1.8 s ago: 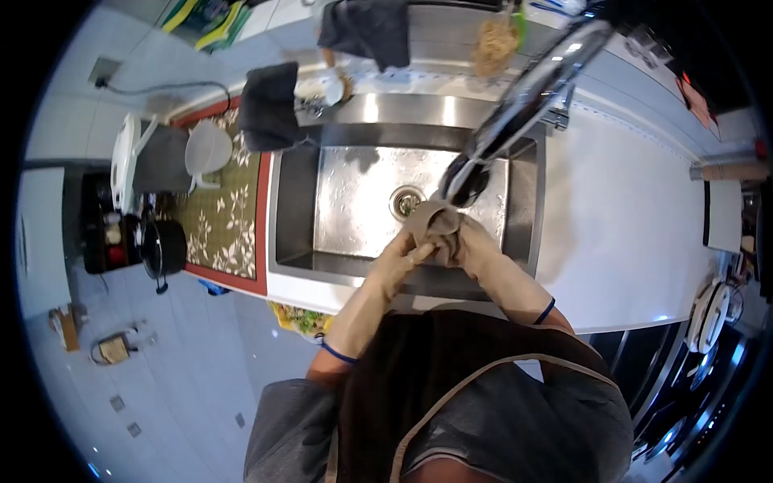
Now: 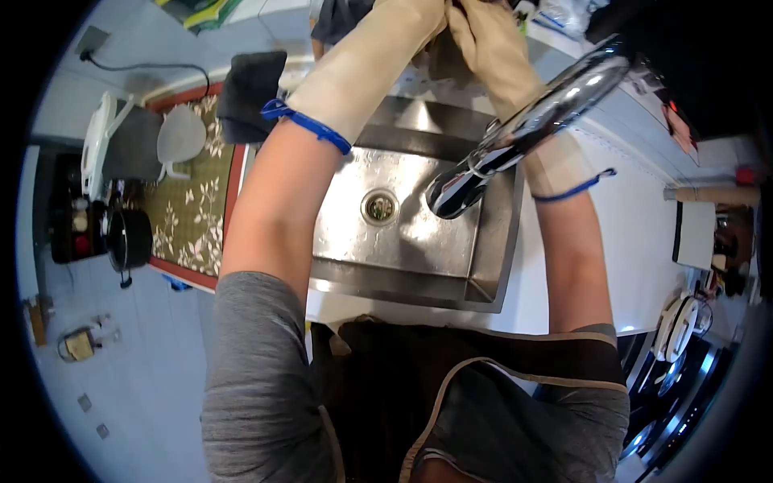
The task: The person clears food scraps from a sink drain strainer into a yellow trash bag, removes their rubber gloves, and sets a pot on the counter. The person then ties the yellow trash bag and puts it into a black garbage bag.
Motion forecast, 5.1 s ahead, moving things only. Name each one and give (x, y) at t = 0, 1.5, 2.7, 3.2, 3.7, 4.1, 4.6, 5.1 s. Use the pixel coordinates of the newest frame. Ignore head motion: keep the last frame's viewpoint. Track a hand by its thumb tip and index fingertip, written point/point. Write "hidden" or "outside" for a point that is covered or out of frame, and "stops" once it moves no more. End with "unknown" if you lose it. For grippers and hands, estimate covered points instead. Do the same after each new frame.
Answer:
brown dishcloth: (447, 54) (418, 77) stops
metal sink strainer: (379, 208) (256, 321) (241, 312) (244, 296) (238, 339) (237, 339) (244, 334) (236, 335)
left hand: outside (239, 328)/(259, 306) (249, 328)/(255, 330) (254, 332)/(257, 333) (250, 333)/(255, 334) (229, 342)/(240, 333) (231, 330)/(243, 320) (229, 326)/(239, 318)
right hand: (452, 13)/outside (280, 325)/(276, 319) (253, 302)/(250, 309) (260, 295)/(255, 299) (246, 341)/(252, 342) (253, 349)/(247, 343) (265, 344)/(260, 332) (252, 338)/(245, 329)

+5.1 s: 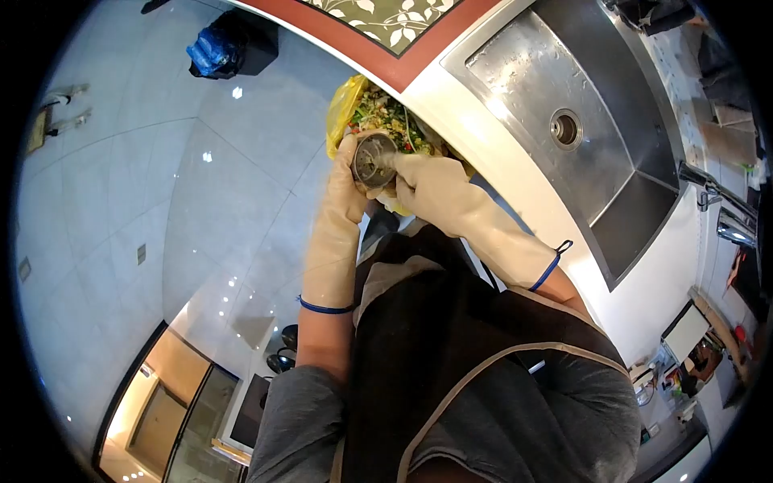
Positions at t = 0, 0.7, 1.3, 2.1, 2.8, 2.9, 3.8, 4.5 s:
metal sink strainer: (374, 159) (374, 158) (373, 150) (343, 137) (366, 134) (371, 133) (352, 139) (378, 109)
left hand: (349, 135)/(377, 133) (347, 127)/(387, 132) (350, 119)/(386, 123) (307, 117)/(344, 116) (328, 113)/(372, 102) (333, 106)/(376, 101) (319, 125)/(354, 117) (349, 94)/(387, 88)
right hand: (400, 179)/(390, 157) (393, 178)/(376, 149) (381, 169)/(379, 160) (403, 169)/(395, 152) (385, 168)/(367, 153) (371, 179)/(359, 163) (381, 168)/(399, 169) (422, 185)/(429, 144)

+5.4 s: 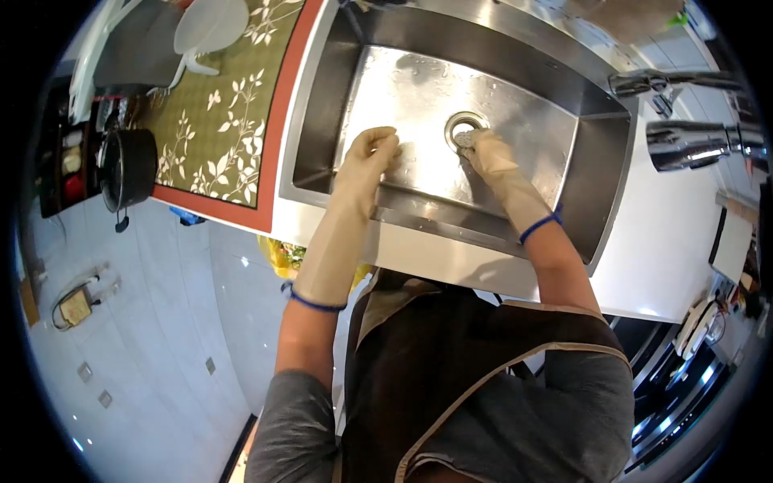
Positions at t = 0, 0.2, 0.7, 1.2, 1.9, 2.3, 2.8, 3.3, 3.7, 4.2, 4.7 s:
brown dishcloth: (622, 17) (622, 17) (622, 17) (622, 17) (622, 17) (622, 17) (622, 17) outside (630, 243) (561, 246) (298, 176)
left hand: (398, 143)/(391, 136) (319, 202)/(321, 196) (286, 272)/(286, 267) (258, 266)/(273, 253) (219, 292)/(251, 270) (298, 305)/(350, 303) (552, 239)/(561, 216) (601, 199)/(590, 188) (433, 179)/(444, 174) (320, 235)/(343, 224) (269, 289)/(290, 273)
right hand: (469, 147)/(477, 146) (406, 160)/(424, 165) (298, 272)/(319, 273) (295, 268)/(298, 261) (314, 279)/(280, 277) (362, 304)/(357, 293) (566, 212)/(562, 214) (588, 34)/(592, 15) (633, 291)/(619, 279) (514, 280)/(538, 241) (285, 224)/(273, 189)

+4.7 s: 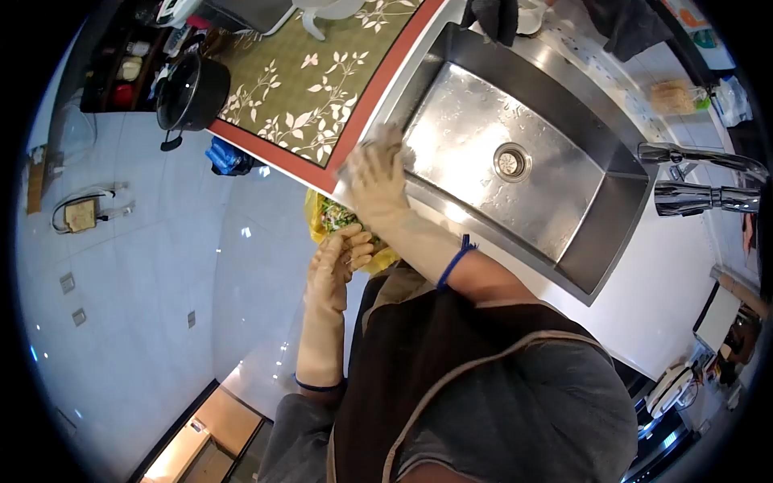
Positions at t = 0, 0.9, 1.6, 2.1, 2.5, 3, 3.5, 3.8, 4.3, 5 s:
brown dishcloth: (384, 151) (643, 165) (676, 99) (673, 74) stops
left hand: (337, 236)/(356, 228) (671, 135)/(671, 129) (717, 97)/(707, 75) (554, 181)/(575, 197) (575, 220)/(587, 209) (588, 218)/(600, 208) (566, 226)/(573, 224) (617, 256)/(623, 246) (587, 198)/(595, 187) (561, 185)/(565, 184)
right hand: (356, 188)/(355, 155) (651, 223)/(628, 205) (612, 206)/(611, 200) (576, 204)/(565, 204) (576, 212)/(580, 217) (586, 188)/(569, 190) (582, 202)/(569, 213) (598, 188)/(580, 197) (579, 228)/(588, 204) (558, 188)/(549, 193)

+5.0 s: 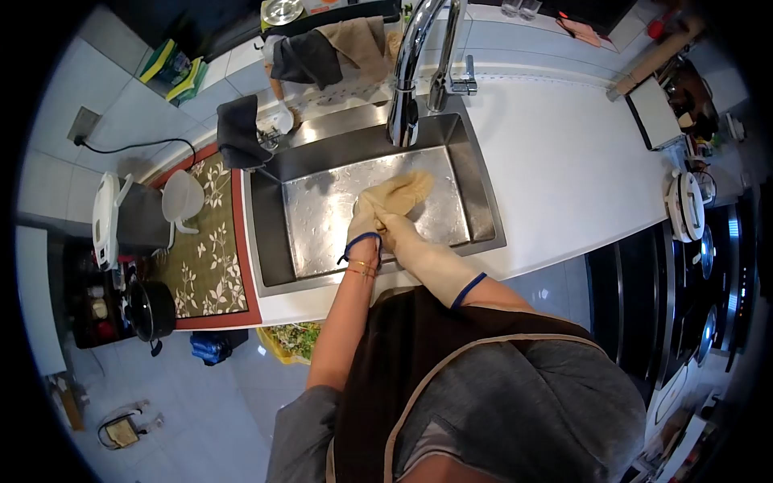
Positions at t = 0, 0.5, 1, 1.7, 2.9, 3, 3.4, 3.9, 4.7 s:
pair of beige rubber gloves: (389, 205) (366, 223) (397, 222) (364, 239) (404, 268) (401, 256) (351, 242) (362, 256) (288, 108)
left hand: (369, 200)/(377, 195) (358, 200)/(374, 194) (394, 201)/(410, 205) (345, 195)/(354, 195) (401, 258)/(407, 248) (396, 259)/(403, 249) (352, 263)/(354, 259) (337, 222)/(332, 214) (251, 52)/(248, 55)
right hand: (375, 203)/(371, 212) (335, 236)/(339, 211) (404, 230)/(396, 222) (378, 301)/(361, 295) (374, 248)/(359, 249) (379, 230)/(370, 229) (347, 258)/(339, 254) (346, 226)/(346, 220) (379, 192)/(369, 195)

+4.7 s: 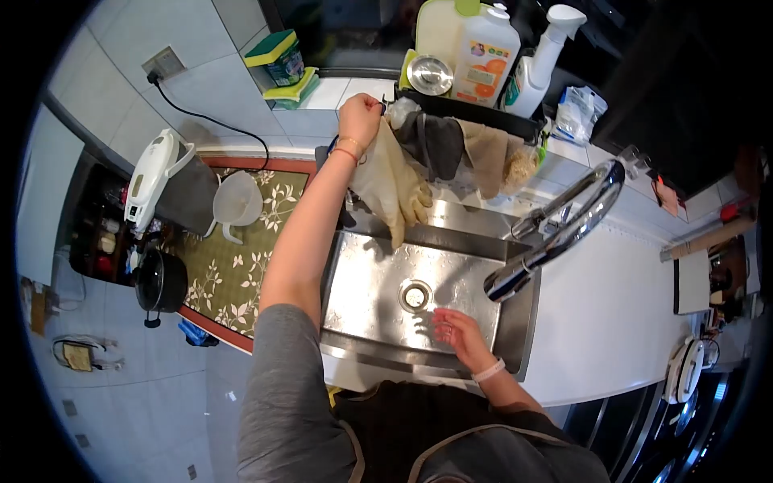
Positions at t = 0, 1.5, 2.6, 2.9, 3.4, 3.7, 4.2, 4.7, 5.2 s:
black pot with glass lid: (159, 283) (159, 283) (340, 481) outside outside outside hidden hidden outside
left hand: (379, 105)/(374, 105) (262, 423)/(251, 418) outside/(296, 476) outside outside outside outside outside outside
right hand: (447, 315)/(436, 312) (361, 369)/(355, 372) outside outside outside outside unknown

